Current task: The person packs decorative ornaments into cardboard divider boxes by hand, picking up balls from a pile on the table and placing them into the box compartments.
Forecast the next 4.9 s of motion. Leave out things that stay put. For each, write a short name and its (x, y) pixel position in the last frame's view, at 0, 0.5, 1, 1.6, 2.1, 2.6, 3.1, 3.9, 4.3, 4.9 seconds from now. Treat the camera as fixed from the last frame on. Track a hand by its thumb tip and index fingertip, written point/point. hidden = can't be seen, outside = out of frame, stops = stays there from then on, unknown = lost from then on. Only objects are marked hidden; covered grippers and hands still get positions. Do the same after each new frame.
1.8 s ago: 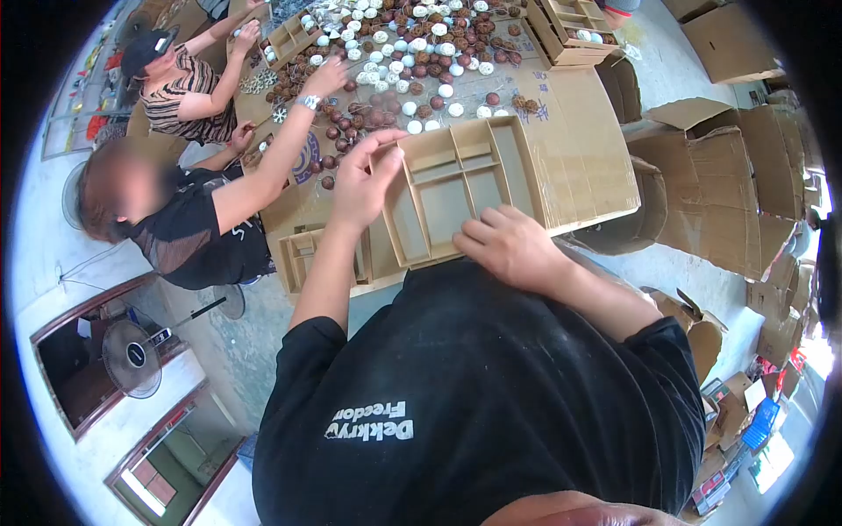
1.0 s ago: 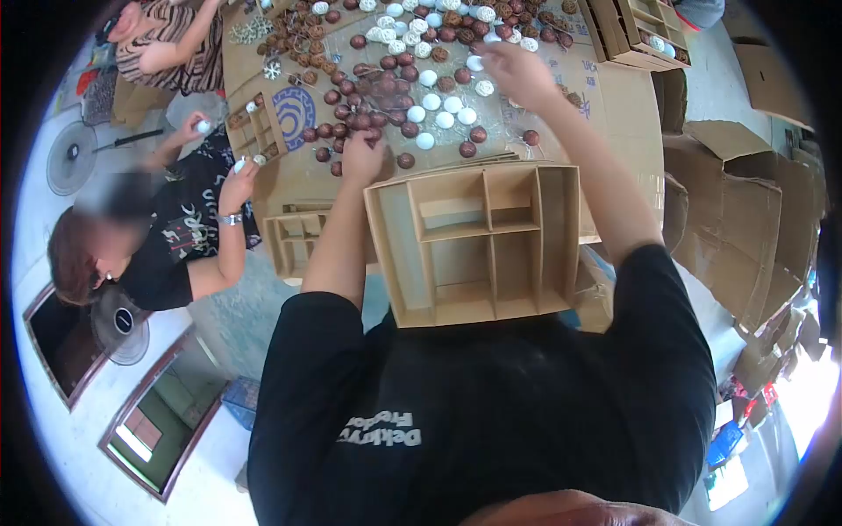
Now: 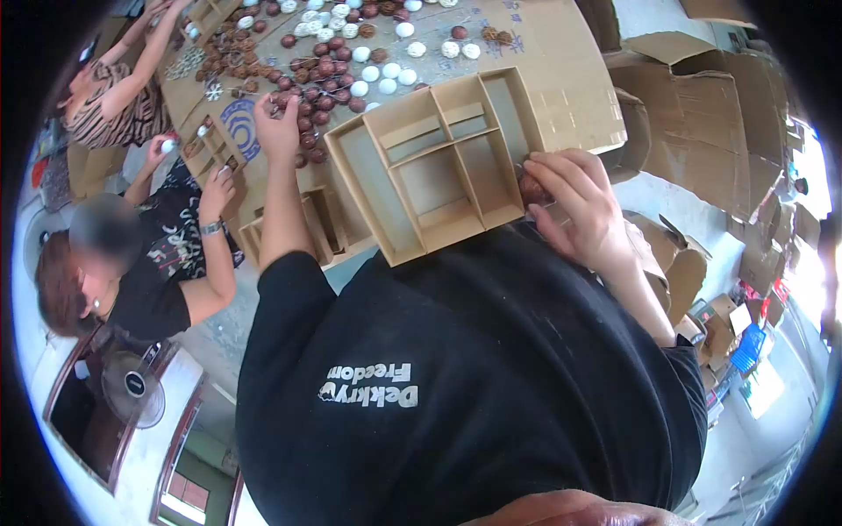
dark red glitter ball: (533, 188) (525, 187) (520, 155) (536, 139) (549, 133) stops
dark red glitter ball: (278, 105) (319, 194) (354, 115) (372, 87) (383, 81) stops
white wicker ball: (450, 49) (450, 49) (450, 49) (450, 49) (450, 49) outside (542, 11) (410, 97) (415, 107) (418, 106)
white wicker ball: (471, 51) (471, 51) (471, 51) (471, 51) (471, 51) (505, 50) (560, 52) (547, 90) (552, 100) (548, 108)
left hand: (293, 98)/(271, 97) (331, 208)/(322, 161) (335, 137)/(381, 117) (377, 106)/(372, 74) (362, 101)/(342, 66) (334, 85)/(322, 50) (487, 67)/(518, 18) (402, 101)/(389, 86) (421, 131)/(404, 102) (423, 119)/(414, 100)
right hand: (544, 203)/(532, 165) (526, 200)/(514, 155) (524, 167)/(512, 128) (547, 175)/(536, 131) (512, 28)/(516, 21) (460, 16)/outside (540, 65)/outside (548, 100)/(546, 68) (537, 106)/(550, 79) (541, 108)/(550, 88)

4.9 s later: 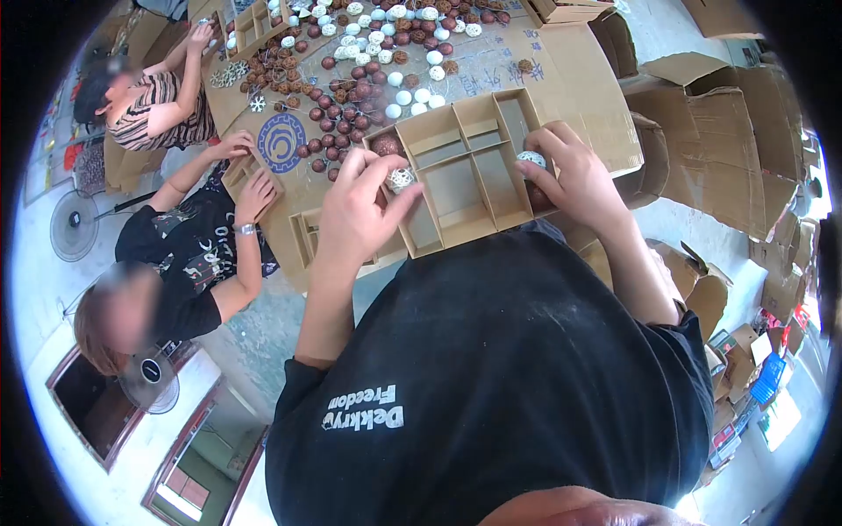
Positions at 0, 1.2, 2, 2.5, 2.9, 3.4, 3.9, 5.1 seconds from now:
white wicker ball: (400, 180) (376, 177) stops
smooth white ball: hidden (449, 97) (512, 134) (504, 130) (504, 127) (503, 129) (501, 146) (507, 150)
smooth white ball: hidden (394, 106) (349, 107) (380, 222) (384, 202) (389, 211) hidden (372, 240)
brown wicker ball: (525, 66) (525, 66) (525, 66) (525, 66) (525, 66) (525, 66) (525, 66) (548, 103)
left hand: (408, 185)/(399, 167) (387, 122)/(383, 115) (347, 109)/(344, 98) (390, 240)/(387, 209) (396, 222)/(389, 196) (387, 238)/(403, 223) (391, 235)/(388, 226) (389, 138)/(381, 126)
right hand: (522, 167)/(532, 144) (448, 101)/(450, 87) (511, 129)/(500, 110) (502, 137)/(493, 114) (504, 134)/(495, 111) (505, 137)/(495, 112) (499, 158)/(495, 130) (556, 115)/(546, 80)

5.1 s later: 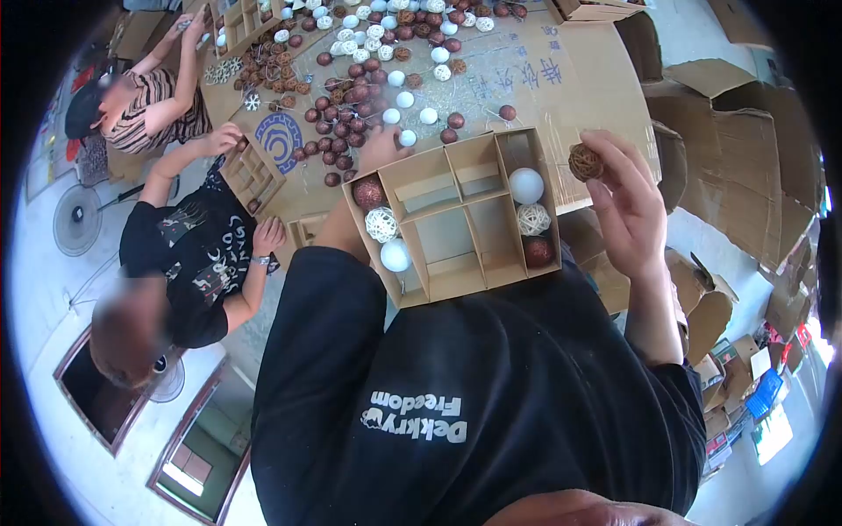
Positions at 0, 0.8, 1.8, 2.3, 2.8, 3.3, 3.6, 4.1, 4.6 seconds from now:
cardboard divider box: (455, 216) (455, 216) (455, 216) (455, 216) (455, 216) (475, 229) outside outside outside
dark red glitter ball: (537, 251) (537, 251) (537, 251) (537, 251) (537, 251) (549, 263) hidden hidden hidden
dark red glitter ball: (368, 193) (368, 193) (368, 193) (368, 193) (368, 193) (390, 213) hidden hidden hidden
white wicker ball: (382, 224) (382, 224) (382, 224) (382, 224) (382, 224) (405, 244) hidden hidden hidden
smooth white ball: (396, 255) (396, 255) (396, 255) (396, 255) (396, 255) (417, 268) hidden hidden hidden
brown wicker ball: (585, 162) (510, 156) (507, 220) (507, 220) (507, 220) (533, 186) hidden hidden hidden
brown wicker ball: (413, 82) (413, 82) (371, 136) (334, 194) (425, 294) (431, 288) hidden hidden hidden
left hand: (406, 150)/(397, 136) (393, 173)/(393, 162) (416, 96)/(419, 76) (321, 215)/(314, 182) (432, 297)/(420, 290) (418, 286)/(402, 275) (368, 279)/(344, 260) (360, 223)/(357, 217) (391, 163)/(381, 154)
right hand: (592, 180)/(588, 140) (511, 172)/(518, 132) (551, 226)/(553, 210) (590, 209)/(592, 197) (586, 210)/(589, 197) (567, 221)/(567, 218) (654, 28)/(653, 38) (579, 19)/(579, 25) (501, 72)/(519, 56)

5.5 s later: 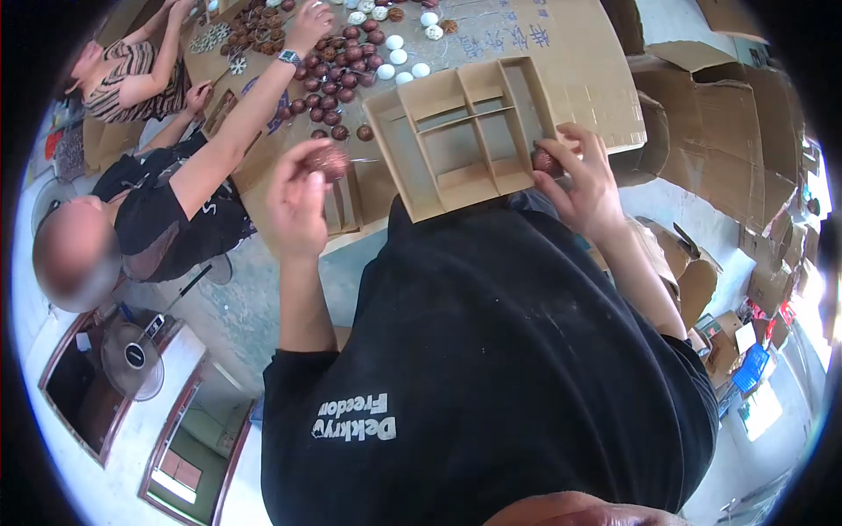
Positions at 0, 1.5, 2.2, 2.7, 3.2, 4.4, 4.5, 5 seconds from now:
dark red glitter ball: (326, 163) (392, 99) stops
white wicker ball: hidden (447, 26) (543, 129) (538, 128) (541, 120) stops
white wicker ball: hidden hidden (318, 27) (404, 139) (407, 147) (401, 121) stops
smooth white ball: hidden hidden hidden hidden hidden (556, 82) (533, 93) (532, 90)
smooth white ball: hidden hidden hidden hidden (391, 46) (379, 62) (370, 54) (422, 169)
left hand: (313, 170)/(321, 141) (361, 26)/(351, 22) (312, 29)/(311, 17) (408, 157)/(406, 116) (416, 169)/(406, 138) (384, 68)/(381, 51) (372, 54)/(365, 38) (413, 178)/(418, 158)
right hand: (540, 173)/(546, 144) (445, 30)/(455, 18) (544, 140)/(544, 115) (544, 144)/(553, 109) (546, 30)/(540, 30) (562, 91)/(573, 74) (546, 110)/(540, 88) (537, 103)/(530, 75)

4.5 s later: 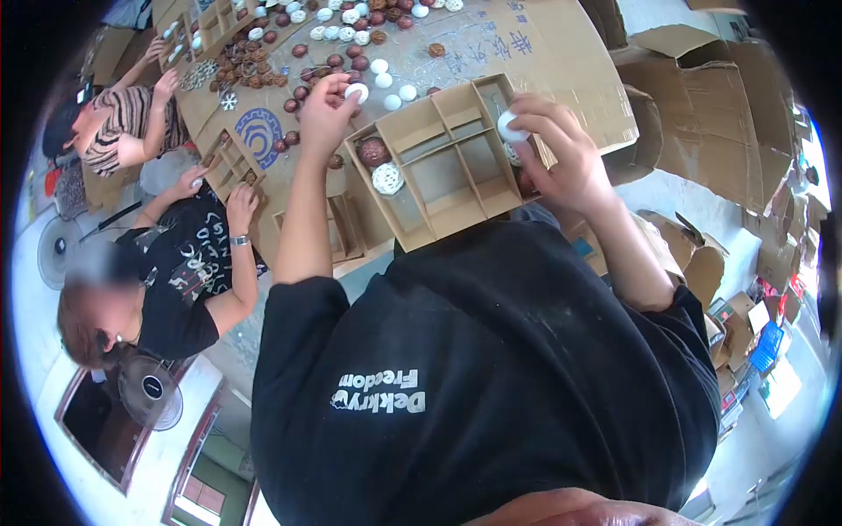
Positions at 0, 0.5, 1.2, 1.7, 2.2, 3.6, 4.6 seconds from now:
smooth white ball: (357, 93) (413, 218) (406, 197) stops
brown wicker ball: (437, 50) (437, 50) (437, 50) (437, 50) (437, 50) (495, 24) (567, 39)
dark red glitter ball: (484, 81) (484, 81) (484, 81) (484, 81) (490, 31) hidden hidden
left hand: (358, 94)/(349, 78) (406, 227)/(409, 208) (410, 208)/(408, 192) (319, 181)/(310, 171) (360, 161)/(352, 152) (383, 42)/(384, 28) (301, 172)/(302, 133)
right hand: (525, 145)/(516, 126) (516, 138)/(507, 111) (510, 125)/(502, 98) (489, 57)/(486, 48) (478, 44)/(486, 30) (496, 36)/(499, 16) (573, 55)/(575, 28)

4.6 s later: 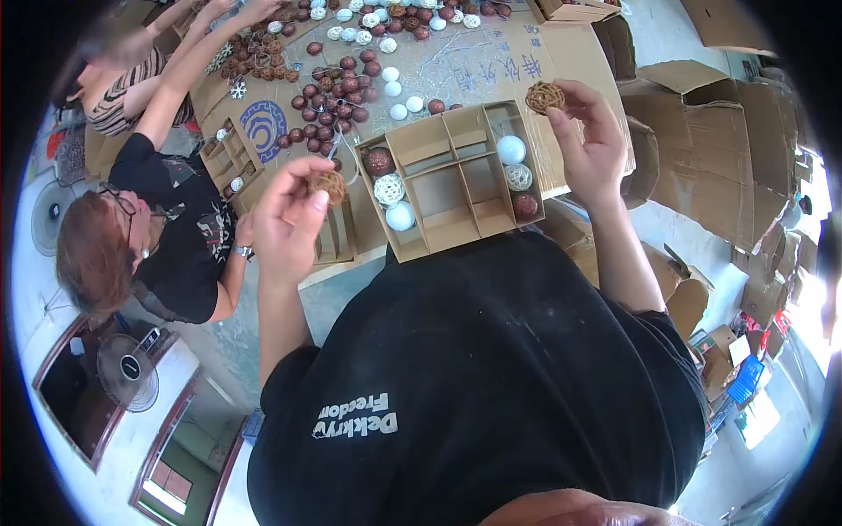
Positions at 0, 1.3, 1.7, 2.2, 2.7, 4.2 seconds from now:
dark red glitter ball: (525, 205) (525, 205) (525, 205) (525, 205) (515, 204) (510, 197)
white wicker ball: (517, 176) (517, 176) (517, 176) (517, 176) (506, 177) (499, 169)
smooth white ball: (510, 150) (510, 150) (510, 150) (510, 150) (502, 148) (494, 143)
brown wicker ball: (545, 97) (495, 124) (494, 125) (494, 125) (494, 120) (487, 113)
brown wicker ball: (326, 187) (397, 261) (392, 269) (403, 237) hidden (400, 226)
left hand: (319, 193)/(322, 162) (393, 262)/(395, 247) (390, 261)/(386, 258) (417, 247)/(398, 222) (415, 247)/(404, 224) (395, 181)/(344, 142)
right hand: (549, 111)/(557, 85) (506, 130)/(506, 112) (508, 129)/(510, 110) (516, 135)/(520, 117) (499, 151)/(519, 107) (510, 132)/(518, 135)

